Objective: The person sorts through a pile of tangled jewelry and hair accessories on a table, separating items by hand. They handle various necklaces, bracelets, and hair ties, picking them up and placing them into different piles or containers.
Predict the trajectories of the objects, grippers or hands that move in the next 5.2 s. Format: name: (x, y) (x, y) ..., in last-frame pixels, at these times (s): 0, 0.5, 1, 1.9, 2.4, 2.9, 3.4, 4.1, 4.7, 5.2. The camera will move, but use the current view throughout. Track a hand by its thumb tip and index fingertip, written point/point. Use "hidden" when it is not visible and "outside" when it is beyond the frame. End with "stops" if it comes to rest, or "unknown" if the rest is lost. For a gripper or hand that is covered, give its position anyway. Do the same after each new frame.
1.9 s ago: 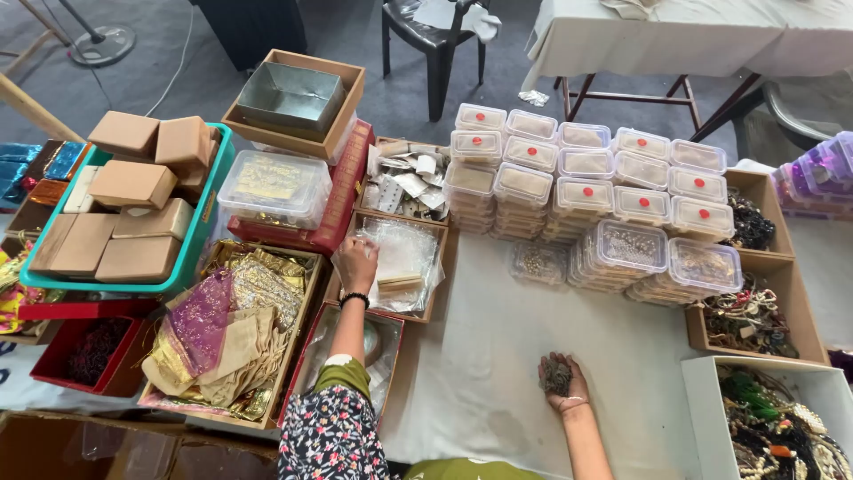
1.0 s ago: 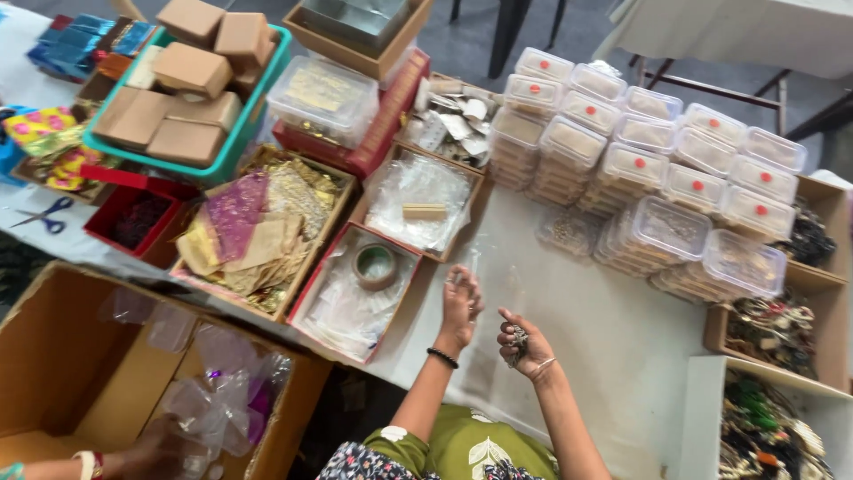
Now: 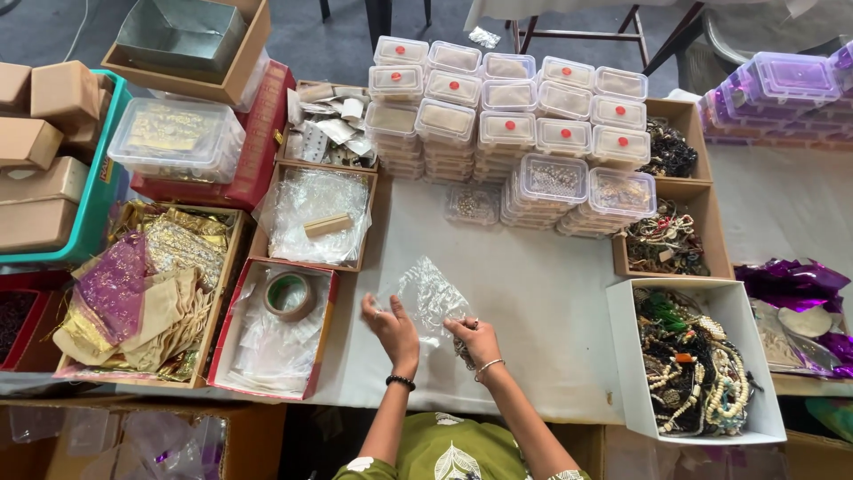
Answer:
dark metallic jewelry bunch: (462, 348) (456, 347) (482, 330) (456, 321) (447, 303) (444, 293) (444, 294) (439, 314) (459, 318) (442, 295)
small clear plastic bag: (432, 296) (431, 290) (428, 298) (431, 294) (444, 282) (439, 282) (441, 285) (441, 306) (451, 311) (448, 291)
left hand: (391, 298)/(379, 294) (428, 326)/(440, 295) (447, 335)/(446, 313) (443, 309)/(443, 306) (444, 313)/(442, 304) (425, 311)/(428, 316) (432, 314)/(434, 318) (408, 302)/(417, 297) (450, 338)/(449, 293) (440, 301)/(437, 293)
right hand: (446, 321)/(454, 332) (440, 316)/(449, 330) (494, 319)/(489, 310) (452, 365)/(452, 350) (439, 341)/(440, 319) (430, 338)/(435, 315) (482, 334)/(468, 313) (470, 305)/(478, 298) (466, 311)/(457, 284) (537, 291)/(543, 273)

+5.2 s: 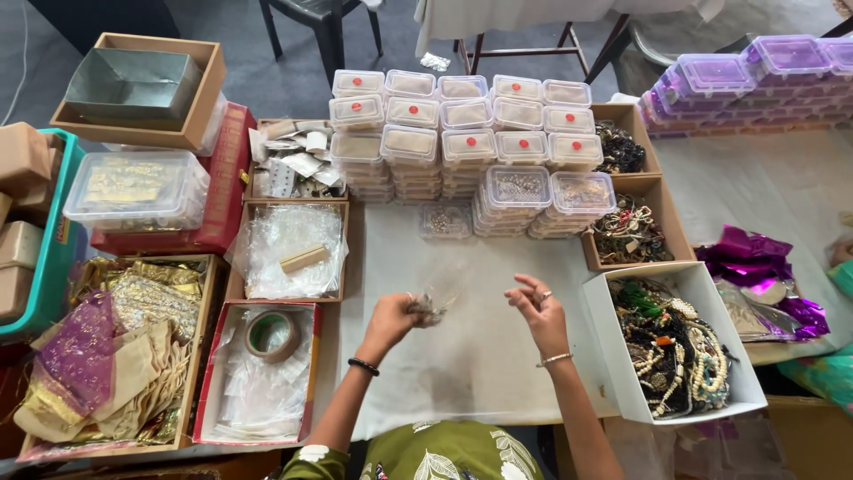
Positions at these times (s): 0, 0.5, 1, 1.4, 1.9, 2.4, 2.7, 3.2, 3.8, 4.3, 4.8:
dark metallic jewelry bunch: (425, 311) (433, 326) (448, 321) (444, 319) (443, 314) (449, 315) (453, 320) (454, 311) (454, 327) (443, 351) (445, 335)
small clear plastic bag: (431, 305) (438, 323) (449, 320) (448, 332) (444, 322) (449, 315) (453, 320) (454, 311) (454, 327) (443, 351) (444, 336)
left hand: (424, 317)/(420, 309) (434, 339)/(440, 317) (424, 318)/(427, 307) (420, 357)/(424, 349) (420, 333)/(422, 332) (421, 313)/(412, 309) (438, 330)/(440, 314) (443, 330)/(448, 312) (444, 322)/(446, 317) (426, 353)/(424, 339) (327, 330)/(329, 324)
right hand: (515, 293)/(517, 275) (472, 320)/(472, 314) (480, 312)/(479, 299) (482, 340)/(477, 337) (476, 339)/(474, 332) (472, 316)/(477, 315) (472, 322)/(472, 311) (464, 315)/(460, 298) (467, 330)/(459, 311) (467, 342)/(464, 336) (469, 330)/(466, 329)

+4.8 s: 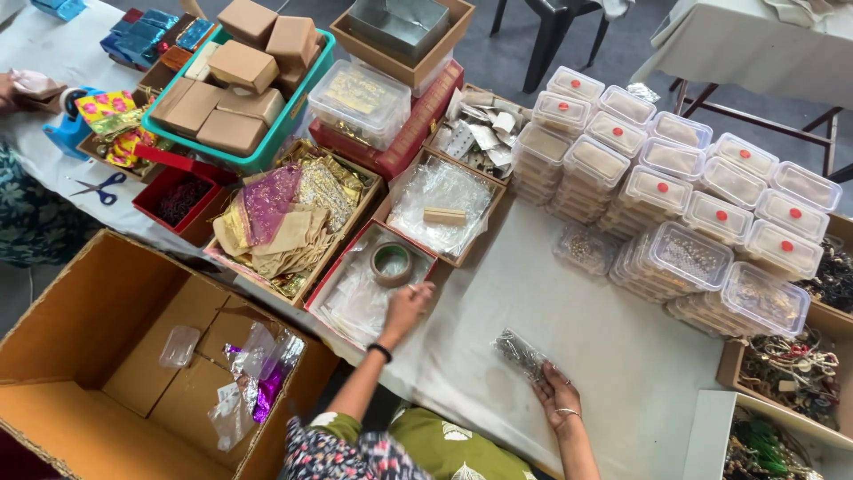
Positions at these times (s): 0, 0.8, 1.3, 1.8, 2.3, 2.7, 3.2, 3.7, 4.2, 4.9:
dark metallic jewelry bunch: (522, 356) (532, 364) (526, 363) (561, 393) (562, 397) (563, 402) (558, 399) (558, 405) (543, 386) (528, 352)
small clear plastic bag: (521, 356) (531, 364) (526, 363) (561, 393) (562, 397) (563, 402) (558, 399) (557, 408) (542, 388) (526, 360)
gold patterned fabric pouch: (324, 195) (324, 195) (307, 198) (512, 315) (514, 265) (512, 287) (493, 284) (492, 286) (507, 292) (508, 291)
left hand: (429, 290)/(432, 287) (353, 221)/(351, 225) (344, 215)/(344, 225) (490, 361)/(485, 365) (507, 320)/(513, 299) (501, 324)/(500, 324) (499, 326)/(496, 315) (504, 317)/(500, 311) (511, 336)/(508, 337) (514, 330)/(514, 326)
right hand: (548, 365)/(546, 362) (556, 381)/(554, 379) (553, 381)/(552, 380) (586, 415)/(582, 410) (590, 426)/(585, 420) (591, 428)/(587, 423) (574, 415)/(583, 414) (557, 406)/(575, 402) (543, 385)/(551, 379) (517, 349)/(530, 342)

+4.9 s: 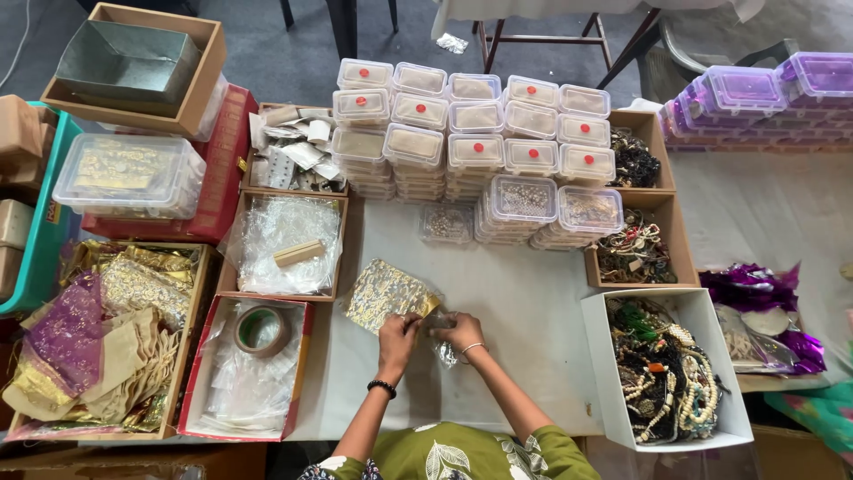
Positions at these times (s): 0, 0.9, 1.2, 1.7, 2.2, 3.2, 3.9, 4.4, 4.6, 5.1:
small clear plastic bag: (444, 341) (432, 342) (431, 339) (421, 330) (427, 333) hidden hidden hidden hidden hidden
gold patterned fabric pouch: (391, 299) (397, 294) (402, 292) (409, 278) (410, 282) (406, 299) (403, 297) (399, 298) (407, 301) (423, 310)
left hand: (420, 322)/(419, 318) (420, 337)/(407, 323) (412, 344)/(401, 338) (391, 323)/(388, 324) (405, 327)/(399, 325) (415, 346)/(405, 339) (431, 319)/(428, 301) (426, 328)/(422, 329) (408, 334)/(413, 333) (419, 306)/(420, 310)
right hand: (431, 336)/(441, 323) (429, 326)/(430, 317) (434, 321)/(435, 311) (431, 314)/(434, 303) (439, 326)/(440, 318) (432, 322)/(432, 318) (458, 295)/(428, 299) (464, 301)/(428, 299) (457, 310)/(439, 318) (460, 290)/(462, 298)

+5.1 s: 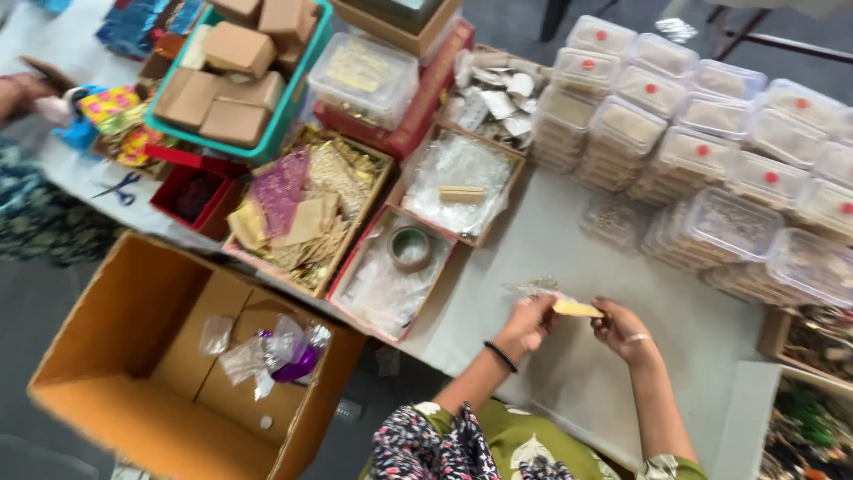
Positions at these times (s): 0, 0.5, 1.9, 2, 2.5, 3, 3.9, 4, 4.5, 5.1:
gold patterned fabric pouch: (553, 299) (593, 292) (566, 319) (564, 321) (549, 315) (541, 305) (542, 290) (544, 290) (558, 299) (550, 305)
crumpled purple foil and clear wrappers: (293, 353) (293, 353) (293, 353) (293, 353) (293, 353) (293, 353) (293, 353) (293, 353) (296, 344) (167, 341)
left hand: (553, 293)/(552, 297) (553, 317)/(564, 308) (544, 328)/(546, 322) (545, 314)/(541, 312) (537, 309)/(527, 305) (483, 314)/(479, 306) (303, 385)/(317, 392) (305, 388)/(314, 392) (265, 351)/(277, 341) (197, 378)/(198, 353)
right hand: (598, 296)/(596, 303) (629, 337)/(621, 322) (590, 345)/(589, 344) (592, 335)/(590, 335) (558, 339)/(563, 315) (563, 316)/(553, 300) (549, 302)/(549, 288) (549, 304)/(551, 290) (563, 311)/(566, 297) (554, 322)/(558, 305)

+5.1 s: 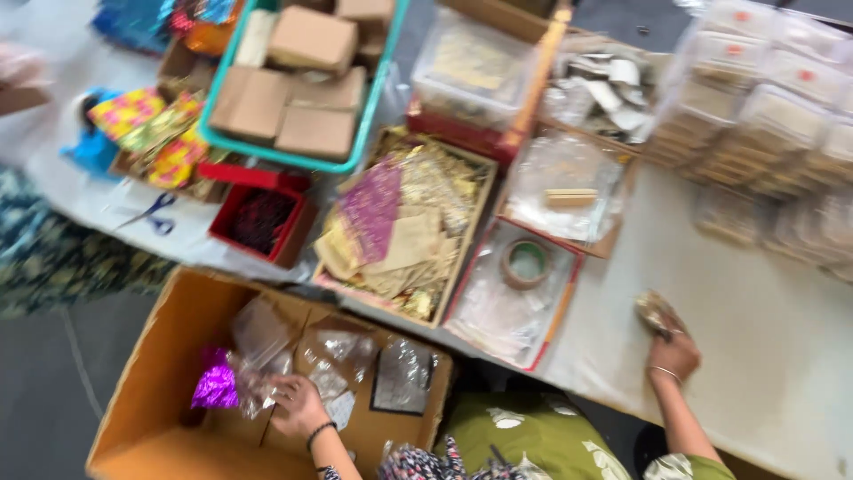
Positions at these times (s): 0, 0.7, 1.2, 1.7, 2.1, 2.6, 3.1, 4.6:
gold patterned fabric pouch: (657, 315) (642, 317) (644, 325) (639, 323) (653, 319) (647, 319) (771, 306) (796, 307)
left hand: (269, 420)/(264, 390) (623, 341)/(654, 316) (629, 339)/(662, 323) (621, 338)/(648, 313) (645, 326)/(658, 306) (653, 312)/(620, 275) (631, 299)/(631, 297) (624, 336)/(627, 334)
right hand: (664, 333)/(667, 315) (642, 334)/(636, 327) (664, 353)/(662, 330) (661, 351)/(658, 325) (676, 326)/(665, 316) (670, 325)/(671, 313) (805, 309)/(818, 315) outside

